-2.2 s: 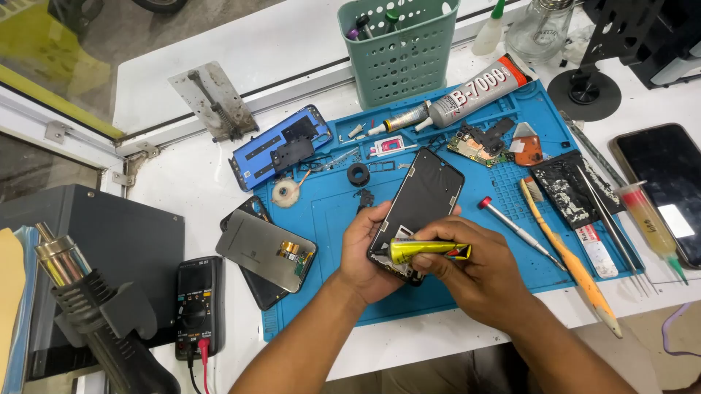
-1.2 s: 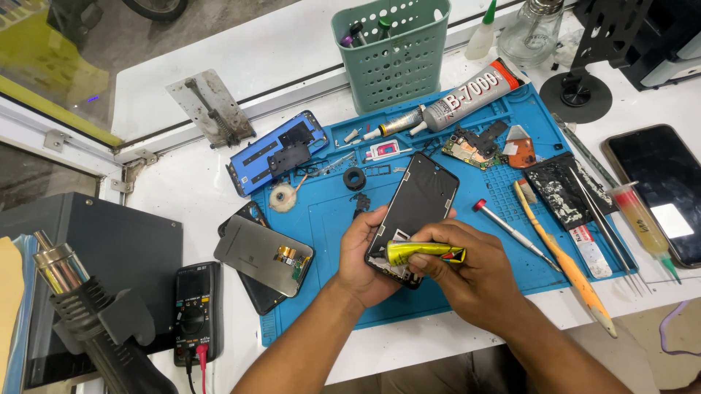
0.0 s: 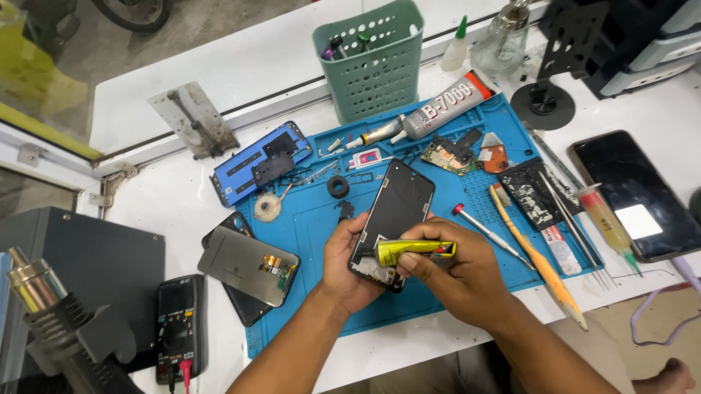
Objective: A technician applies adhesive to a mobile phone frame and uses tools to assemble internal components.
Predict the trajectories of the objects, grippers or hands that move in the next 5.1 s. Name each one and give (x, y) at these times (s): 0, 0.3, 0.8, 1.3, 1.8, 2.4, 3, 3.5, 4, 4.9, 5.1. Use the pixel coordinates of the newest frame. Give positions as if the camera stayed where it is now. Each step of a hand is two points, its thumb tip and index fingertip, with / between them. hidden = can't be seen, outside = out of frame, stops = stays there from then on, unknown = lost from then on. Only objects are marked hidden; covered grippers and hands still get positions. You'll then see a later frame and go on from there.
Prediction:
black phone frame: (393, 224) (397, 226) (395, 230) (399, 231) (406, 240) (424, 288) (426, 283) (432, 281) stops
yellow glue tube: (411, 251) (579, 35) outside outside outside (648, 18) (555, 258) (513, 278) (515, 298) (516, 293) (517, 270)
small white pin cap: (334, 144) (334, 144) (334, 144) (334, 144) (334, 144) (334, 144) (334, 144) (334, 144) (334, 144) (387, 185) (406, 200)
left hand: (367, 214)/(401, 214) (370, 214)/(415, 197) (370, 217)/(411, 196) (375, 219)/(415, 197) (399, 242)/(420, 206) (416, 266)/(436, 262) (441, 294)/(414, 227) (441, 283)/(418, 228) (363, 197)/(346, 167) (374, 157)/(370, 158) (414, 204)/(413, 196)
right hand: (404, 256)/(399, 255) (562, 49)/(601, 9) outside outside outside (634, 31)/outside (556, 270)/(560, 251) (513, 289)/(521, 274) (511, 306)/(520, 287) (517, 303)/(521, 285) (515, 280)/(520, 263)

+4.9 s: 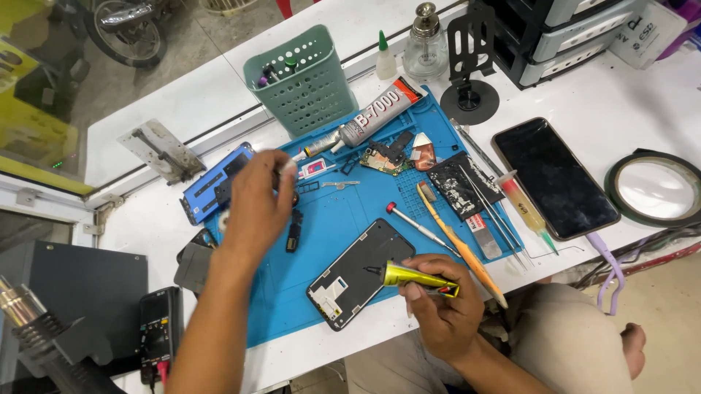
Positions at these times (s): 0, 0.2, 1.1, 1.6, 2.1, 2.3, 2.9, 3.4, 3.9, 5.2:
yellow glue tube: (416, 278) (427, 257) (411, 251) (411, 252) (411, 252) (410, 252) (414, 251) (410, 253) stops
small white pin cap: (306, 194) (314, 205) (343, 244) (346, 245) (345, 245) (344, 245) (340, 245) (339, 242) (338, 243) (345, 251)
left hand: (294, 170)/(294, 170) (320, 208)/(320, 201) (348, 253)/(353, 239) (352, 254)/(356, 240) (350, 253)/(354, 241) (350, 251)/(355, 240) (351, 251)/(353, 242) (350, 247)/(354, 241) (351, 248)/(355, 243) (356, 260)/(354, 249)
right hand: (416, 287)/(421, 270) (424, 267)/(430, 251) (412, 256)/(414, 244) (412, 258)/(412, 245) (411, 257)/(413, 246) (412, 258)/(415, 246) (412, 257)/(418, 245) (405, 261)/(414, 247) (403, 263)/(409, 248) (403, 267)/(407, 251)

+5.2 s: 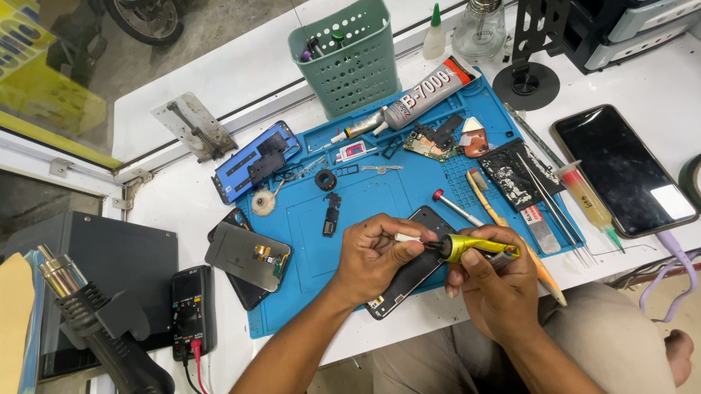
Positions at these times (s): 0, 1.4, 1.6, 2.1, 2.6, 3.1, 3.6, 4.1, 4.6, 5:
yellow glue tube: (476, 247) (437, 270) (434, 272) stops
small white pin cap: (406, 238) (376, 239) hidden hidden hidden hidden hidden hidden hidden hidden
left hand: (420, 248)/(418, 236) (385, 239)/(386, 248) (382, 231)/(380, 249) (393, 229)/(397, 252) (392, 232)/(398, 255) (391, 234)/(400, 256) (393, 237)/(400, 259) (395, 238)/(402, 260) stops
right hand: (468, 258)/(472, 241) (427, 286)/(429, 261) (421, 282)/(406, 253) (421, 284)/(415, 256) (420, 282)/(409, 258) stops

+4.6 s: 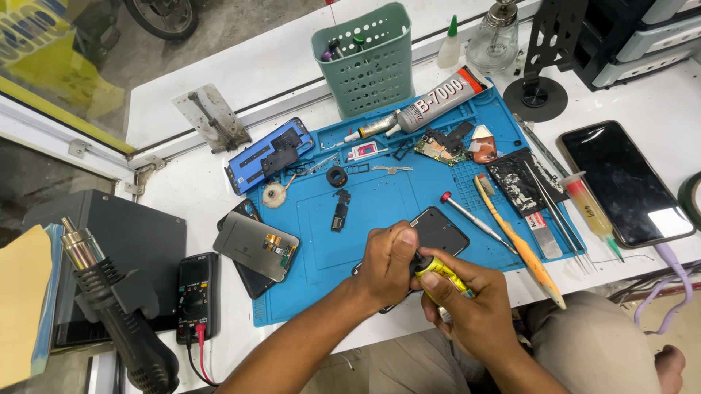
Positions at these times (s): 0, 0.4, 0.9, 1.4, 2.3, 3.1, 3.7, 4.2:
left hand: (409, 235)/(411, 259) (412, 236)/(414, 260) (414, 237)/(414, 262) (417, 234)/(425, 239) (416, 221)/(409, 232) (408, 217)/(421, 228) (391, 221)/(413, 225) (393, 227)/(415, 228)
right hand: (427, 276)/(418, 250) (427, 275)/(416, 250) (427, 276)/(415, 249) (437, 268)/(418, 242) (424, 269)/(409, 252) (427, 268)/(413, 245) (438, 278)/(436, 237) (432, 278)/(430, 238)

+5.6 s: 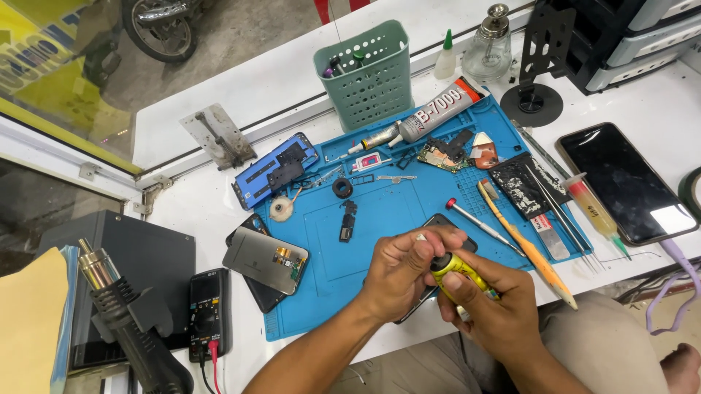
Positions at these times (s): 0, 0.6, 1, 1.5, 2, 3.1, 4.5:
black phone frame: (424, 267) (424, 267) (424, 267) (424, 267) (424, 267) (396, 202) (408, 225)
yellow glue tube: (459, 276) (455, 290) (469, 275) (503, 248) (527, 219) (487, 173) (421, 268)
small white pin cap: (422, 239) (426, 245) hidden hidden hidden (346, 143) (346, 143)
left hand: (425, 245)/(441, 260) (434, 256)/(450, 266) (378, 196)/(381, 199) (344, 130)/(339, 114) (376, 131)/(360, 138) (392, 197)/(426, 190) (384, 195)/(435, 206)
right hand: (449, 277)/(435, 262) (457, 273)/(434, 291) (453, 282)/(458, 242) (490, 261)/(512, 241) (524, 229)/(543, 200) (489, 182)/(499, 163) (418, 279)/(420, 257)

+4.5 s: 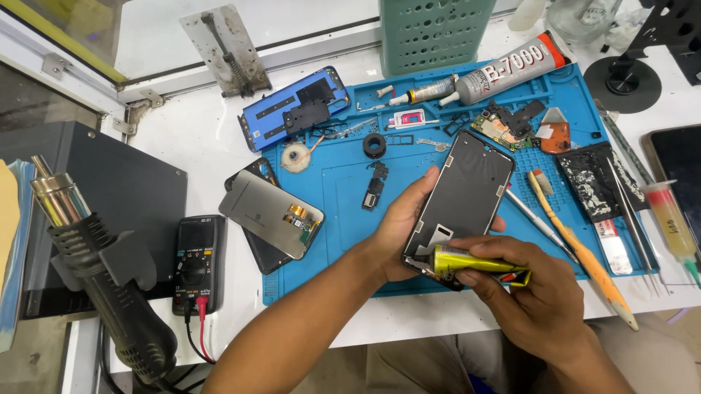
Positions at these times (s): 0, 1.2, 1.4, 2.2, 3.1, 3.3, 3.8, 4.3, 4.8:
left hand: (436, 166)/(500, 191) (438, 169)/(496, 202) (438, 170)/(496, 202) (438, 172)/(496, 207) stops

